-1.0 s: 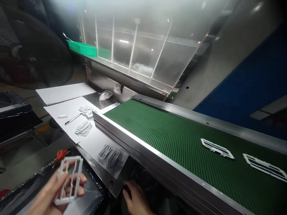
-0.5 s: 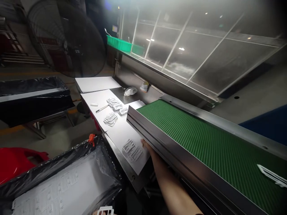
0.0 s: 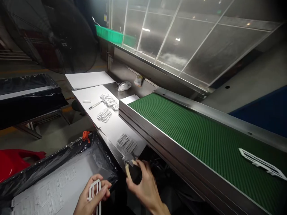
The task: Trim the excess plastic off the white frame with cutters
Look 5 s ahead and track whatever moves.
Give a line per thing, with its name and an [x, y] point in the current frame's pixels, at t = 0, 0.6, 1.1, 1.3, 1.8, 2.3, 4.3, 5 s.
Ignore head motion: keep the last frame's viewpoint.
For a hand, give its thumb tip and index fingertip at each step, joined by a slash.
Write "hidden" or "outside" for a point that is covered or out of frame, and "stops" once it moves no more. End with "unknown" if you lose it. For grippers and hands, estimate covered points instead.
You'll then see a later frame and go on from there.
white plastic frame: [95, 195] [132, 190] [149, 211] [146, 212] outside outside hidden hidden
beige-handled cutters: [130, 167] outside outside outside outside outside outside outside
left hand: [110, 178]/[105, 173] [144, 192]/[141, 186] outside/[157, 211] outside/[155, 213] outside/[142, 203] [145, 195]/outside unknown
right hand: [132, 174]/[136, 159] outside/[168, 208] outside outside outside outside outside outside

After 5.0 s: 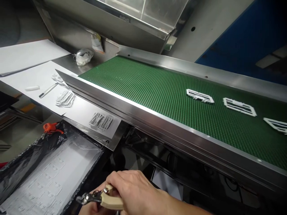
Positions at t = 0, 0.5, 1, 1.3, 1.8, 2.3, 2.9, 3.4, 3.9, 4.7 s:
white plastic frame: hidden [101, 212] outside outside [99, 212] [101, 200] [105, 204] hidden hidden [113, 195]
beige-handled cutters: [101, 198] [124, 199] [121, 196] [120, 195] [123, 190] [133, 180] [130, 187] [132, 189] [133, 188] [127, 167]
right hand: [117, 212]/[106, 192] [139, 212]/[128, 191] [136, 203]/[126, 189] [136, 198]/[130, 189] [139, 191]/[136, 188] [136, 191]/[132, 177] [137, 197]/[134, 184] [142, 199]/[140, 189] [140, 197]/[144, 192] [122, 178]/[124, 174]

